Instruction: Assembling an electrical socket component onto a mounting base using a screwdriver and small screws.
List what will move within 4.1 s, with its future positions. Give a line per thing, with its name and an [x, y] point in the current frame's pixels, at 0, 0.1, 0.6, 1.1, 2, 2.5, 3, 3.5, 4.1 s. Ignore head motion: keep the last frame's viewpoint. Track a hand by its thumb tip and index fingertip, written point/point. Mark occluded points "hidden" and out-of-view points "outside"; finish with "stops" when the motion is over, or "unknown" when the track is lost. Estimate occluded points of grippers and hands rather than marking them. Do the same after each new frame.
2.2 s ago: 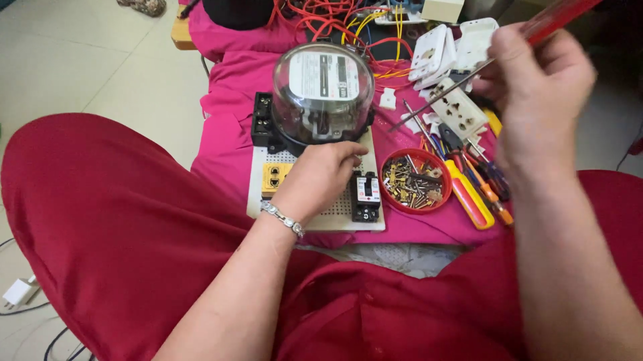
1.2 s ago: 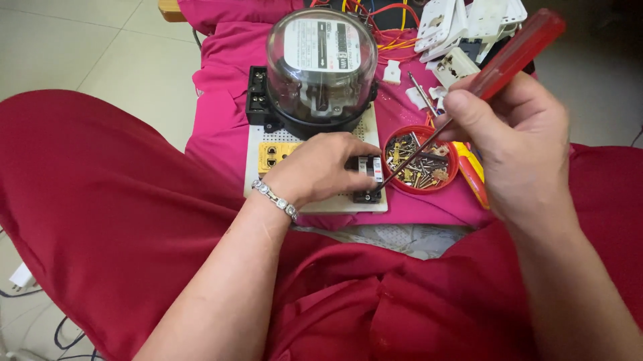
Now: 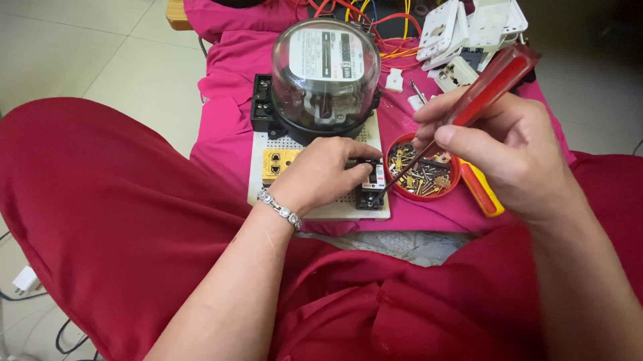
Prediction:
long screwdriver with translucent red handle: [457, 118] [454, 119] [443, 117] [419, 115] [407, 121] [404, 115] [399, 127] [415, 105] [414, 114]
left hand: [363, 170]/[375, 156] [363, 170]/[374, 157] [366, 162]/[381, 151] [390, 184]/[397, 181] [387, 186]/[402, 179] [384, 181]/[401, 176] [383, 184]/[402, 176] [390, 184]/[404, 181] [385, 190]/[407, 184]
right hand: [448, 139]/[424, 116] [443, 138]/[420, 116] [408, 120]/[428, 104] [421, 128]/[404, 71] [440, 7]/[424, 79] outside/[392, 55] outside/[379, 92] [391, 45]/[333, 48] [379, 72]/[333, 60]

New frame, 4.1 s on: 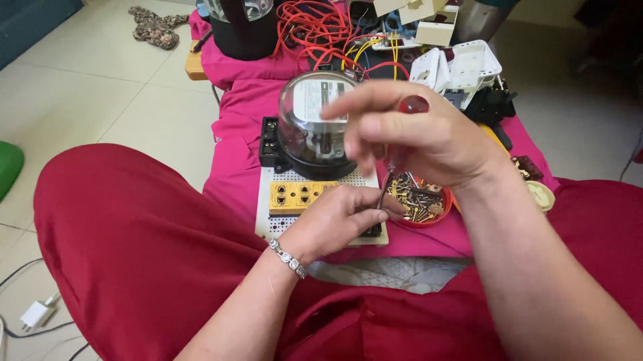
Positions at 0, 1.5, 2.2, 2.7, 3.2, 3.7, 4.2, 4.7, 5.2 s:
long screwdriver with translucent red handle: [395, 155] [390, 157] [394, 125] [378, 157] [396, 148] [385, 154] [403, 115] [398, 118] [401, 135]
left hand: [380, 217]/[400, 211] [376, 220]/[401, 216] [380, 216]/[374, 221] [386, 215]/[405, 209] [387, 190]/[397, 178] [383, 192]/[392, 179] [381, 195]/[389, 178] [380, 194]/[385, 189] [385, 190]/[395, 176]
right hand: [365, 125]/[330, 115] [373, 61]/[347, 79] [354, 84]/[341, 77] [337, 106]/[307, 117] [371, 104]/[357, 41] [357, 72]/[342, 53] [374, 66]/[356, 93] [368, 85]/[368, 128] [382, 143]/[364, 127]

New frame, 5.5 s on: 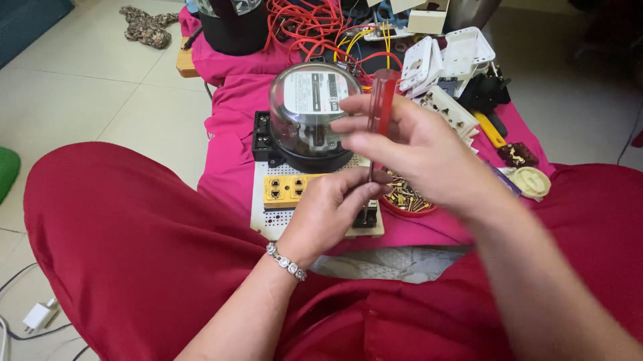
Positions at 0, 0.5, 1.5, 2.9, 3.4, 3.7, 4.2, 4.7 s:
long screwdriver with translucent red handle: [378, 130] [379, 130] [377, 134] [377, 139] [375, 136] [385, 143] [393, 140] [445, 105]
left hand: [375, 189]/[385, 181] [374, 194]/[384, 185] [373, 199]/[386, 191] [369, 205]/[385, 196] [367, 205]/[383, 193] [348, 206]/[359, 178] [344, 222]/[354, 184] [370, 236]/[360, 166]
right hand: [360, 144]/[346, 105] [364, 147]/[362, 118] [369, 152]/[369, 142] [380, 155]/[356, 136] [378, 153]/[356, 123] [374, 161]/[380, 133] [381, 159]/[381, 127] [428, 109]/[429, 83]

